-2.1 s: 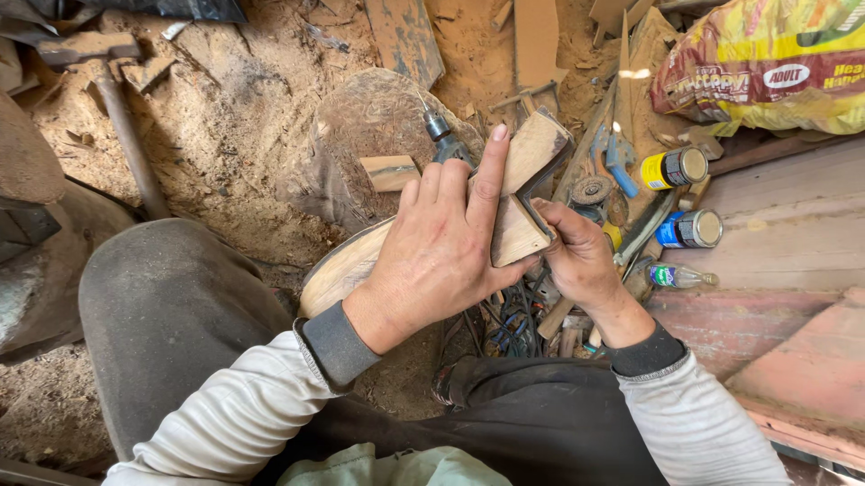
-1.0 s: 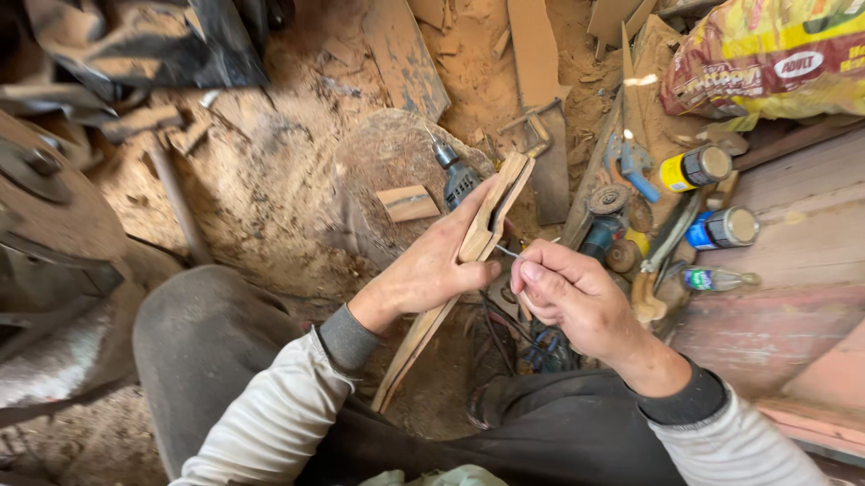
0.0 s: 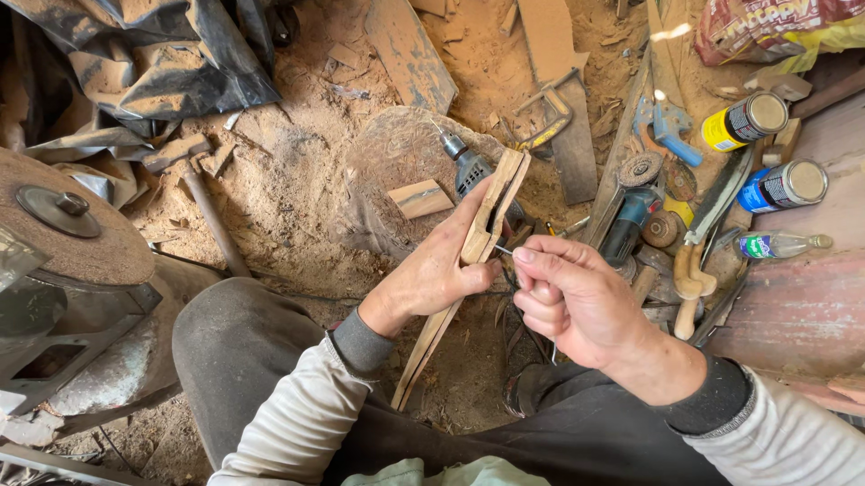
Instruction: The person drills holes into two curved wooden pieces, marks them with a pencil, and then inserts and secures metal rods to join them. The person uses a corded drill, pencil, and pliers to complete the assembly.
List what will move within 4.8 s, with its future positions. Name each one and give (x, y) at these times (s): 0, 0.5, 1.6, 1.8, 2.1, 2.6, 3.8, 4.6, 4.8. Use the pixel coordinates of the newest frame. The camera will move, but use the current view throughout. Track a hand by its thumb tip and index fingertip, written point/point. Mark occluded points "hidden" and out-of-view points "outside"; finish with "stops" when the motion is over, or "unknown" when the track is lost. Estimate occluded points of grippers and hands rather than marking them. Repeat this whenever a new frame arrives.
pair of curved wooden pieces: (466, 267) (465, 269) (461, 281) (460, 280) (463, 291) (457, 306) (430, 292) (315, 224) (303, 220)
thin bent metal rod: (511, 252) (503, 248) (493, 279) (492, 290) (498, 302) (493, 322) (475, 306) (421, 182) (408, 212)
left hand: (493, 273)/(494, 174) (489, 272)/(492, 179) (483, 303)/(478, 193) (479, 311)/(470, 194) (480, 322)/(469, 207) (473, 339)/(459, 223) (451, 333)/(420, 220) (304, 208)/(301, 147) (293, 194)/(284, 140)
right hand: (527, 269)/(527, 282) (514, 264)/(519, 256) (504, 277)/(506, 275) (512, 305)/(506, 320) (510, 304)/(512, 304) (507, 328)/(508, 330) (501, 326)/(501, 316) (429, 193)/(422, 201) (446, 189)/(451, 177)

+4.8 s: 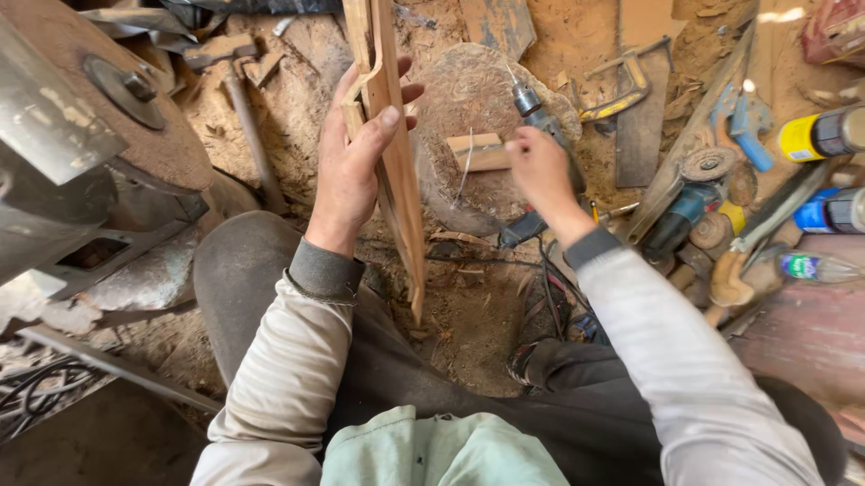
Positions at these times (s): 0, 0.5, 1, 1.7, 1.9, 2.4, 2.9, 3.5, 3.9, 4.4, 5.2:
pair of curved wooden pieces: (389, 151) (421, 154) (404, 109) (438, 110) (443, 104) (436, 116) (435, 114) (445, 118) (455, 131) (451, 136) (443, 132)
corded electric drill: (554, 146) (558, 157) (855, 222) (669, 257) (666, 258) (657, 260) (653, 256) (650, 253) (662, 263) stops
left hand: (394, 118)/(380, 54) (453, 131)/(403, 24) (405, 81)/outside (452, 121)/outside (465, 124)/outside (460, 130)/(478, 1) (441, 156)/outside (480, 144)/(484, 23) (466, 167)/(493, 49) (466, 165)/(496, 51) (457, 168)/(483, 47)
right hand: (514, 144)/(520, 132) (564, 177)/(558, 191) (780, 335)/(725, 281) (664, 348)/(648, 294) (663, 351)/(650, 292) (660, 350)/(641, 316) (670, 345)/(647, 317) (660, 345)/(637, 315) (653, 347)/(643, 296) (652, 352)/(637, 304) (649, 350)/(642, 326)

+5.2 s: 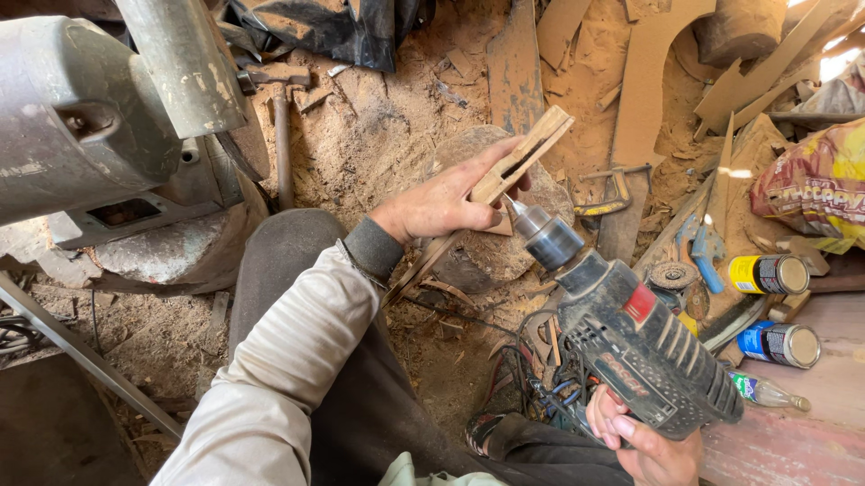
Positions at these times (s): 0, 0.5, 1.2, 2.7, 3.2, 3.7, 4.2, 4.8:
pair of curved wooden pieces: (484, 193) (483, 194) (487, 201) hidden hidden hidden (516, 212) (568, 265)
corded electric drill: (641, 344) (639, 344) (641, 341) (529, 279) (555, 252) (582, 224) stops
thin bent metal rod: hidden hidden hidden hidden hidden (410, 350) (556, 269) (609, 261)
right hand: (623, 423)/(619, 400) (622, 424)/(617, 403) (614, 423)/(613, 404) (540, 267)/(532, 272) unknown

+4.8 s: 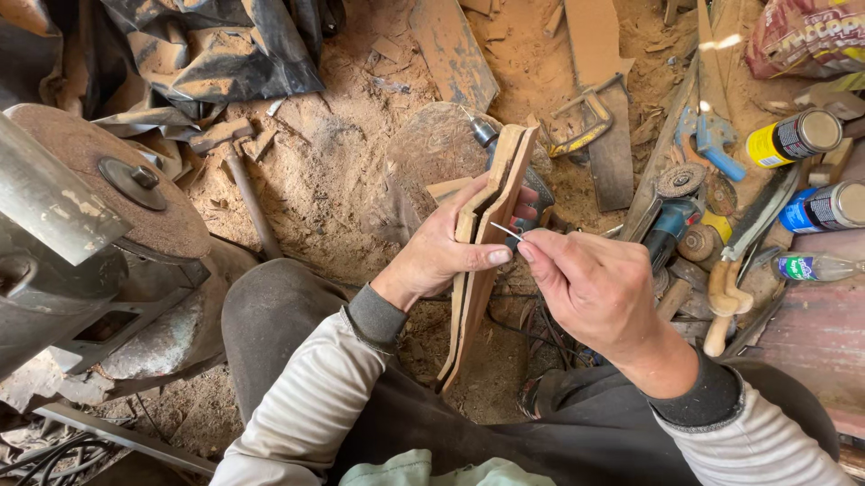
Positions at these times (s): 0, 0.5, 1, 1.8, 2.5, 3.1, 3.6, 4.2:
pair of curved wooden pieces: (482, 246) (483, 250) (485, 246) (484, 257) (491, 262) (498, 254) (493, 258) (509, 261)
thin bent metal rod: (510, 232) (511, 236) (518, 239) (517, 254) (518, 257) (557, 259) (539, 261) (527, 260)
left hand: (506, 259)/(522, 180) (510, 262)/(527, 184) (526, 271)/(513, 171) (521, 305)/(502, 182) (522, 309)/(507, 193) (532, 274)/(517, 189) (521, 283)/(518, 182) (528, 308)/(524, 190)
right hand: (522, 247)/(532, 236) (527, 254)/(534, 241) (546, 260)/(531, 241) (538, 272)/(532, 254) (536, 266)/(531, 261) (573, 260)/(570, 256) (556, 267)/(544, 272) (548, 281)/(546, 264)

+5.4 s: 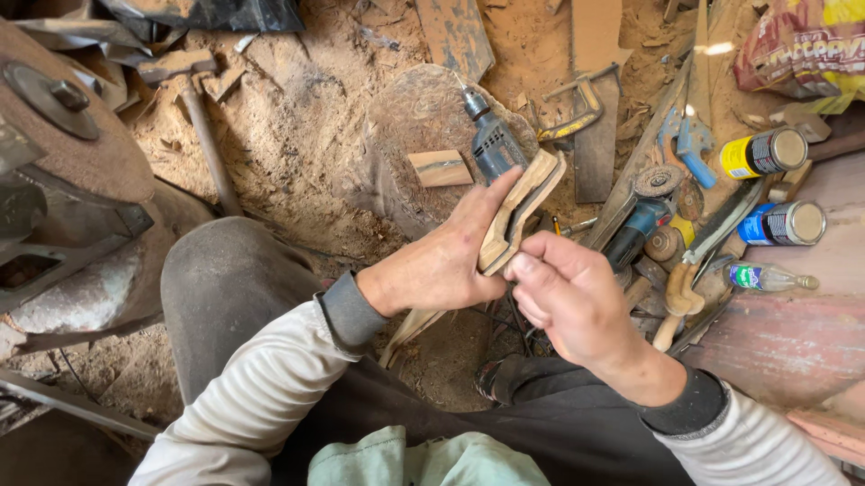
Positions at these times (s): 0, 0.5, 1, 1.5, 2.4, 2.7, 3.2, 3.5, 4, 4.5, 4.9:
pair of curved wooden pieces: (497, 246) (508, 226) (508, 228) (508, 240) (502, 218) (486, 248) (446, 287) (445, 258) (415, 211) (404, 109) (389, 86)
thin bent metal rod: hidden (537, 281) (534, 277) (535, 285) (548, 254) (552, 246) (506, 256) (456, 278) (433, 214) (401, 127) (368, 99)
left hand: (505, 282)/(510, 164) (520, 271)/(507, 148) (517, 275)/(512, 157) (513, 287)/(513, 166) (519, 270)/(486, 140) (497, 239)/(483, 120) (457, 267)/(486, 248) (439, 251)/(471, 242) (351, 107)/(420, 101) (353, 57)/(463, 66) (332, 40)/(450, 49)
right hand: (521, 266)/(515, 271) (554, 257)/(533, 268) (533, 264)/(533, 250) (531, 277)/(533, 264) (545, 251)/(546, 249) (552, 253)/(562, 266) (488, 361)/(498, 353) (549, 304)/(566, 281) (574, 344)/(573, 345) (555, 325)/(551, 315) (567, 329)/(572, 324)

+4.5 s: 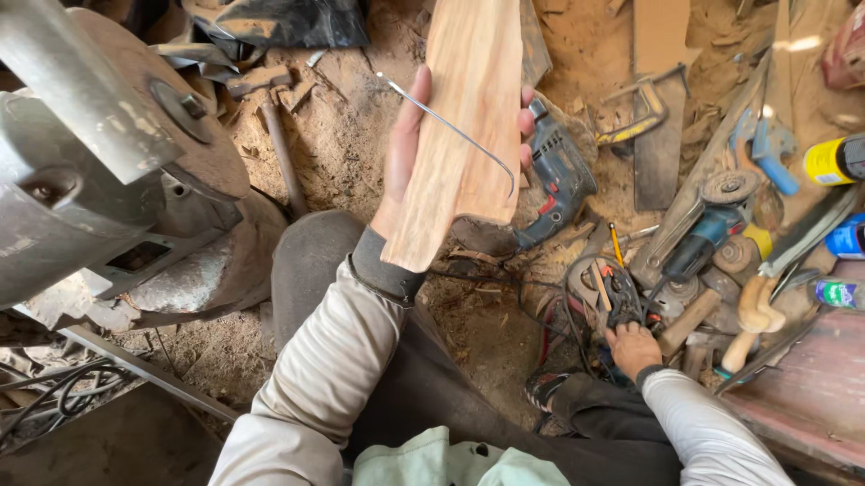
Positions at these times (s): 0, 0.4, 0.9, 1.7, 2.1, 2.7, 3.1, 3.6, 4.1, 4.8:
pair of curved wooden pieces: (462, 115) (449, 94) (456, 99) (441, 109) (442, 116) (509, 102) (443, 158) (455, 171) (456, 180) (432, 182)
thin bent metal rod: (457, 132) (428, 107) (461, 185) (456, 242) (457, 270) hidden hidden hidden hidden hidden
blue-handled pliers: hidden (615, 331) (560, 284) (505, 293) (498, 292) hidden hidden hidden hidden hidden
left hand: (417, 69)/(520, 73) (399, 54)/(508, 57) (400, 53)/(509, 64) (382, 72)/(486, 68) (391, 78)/(485, 76) (491, 135)/(515, 125) (448, 83)/(439, 69) (454, 87)/(463, 69) (454, 93)/(470, 68) (398, 112)/(442, 55)
right hand: (606, 333)/(602, 322) (620, 337)/(625, 333) (568, 317)/(526, 290) (530, 290)/(515, 330) (533, 294)/(491, 328) (487, 278)/(491, 239) (470, 309)/(499, 243) (456, 331)/(510, 246) (492, 289)/(527, 235) (474, 318)/(517, 248)

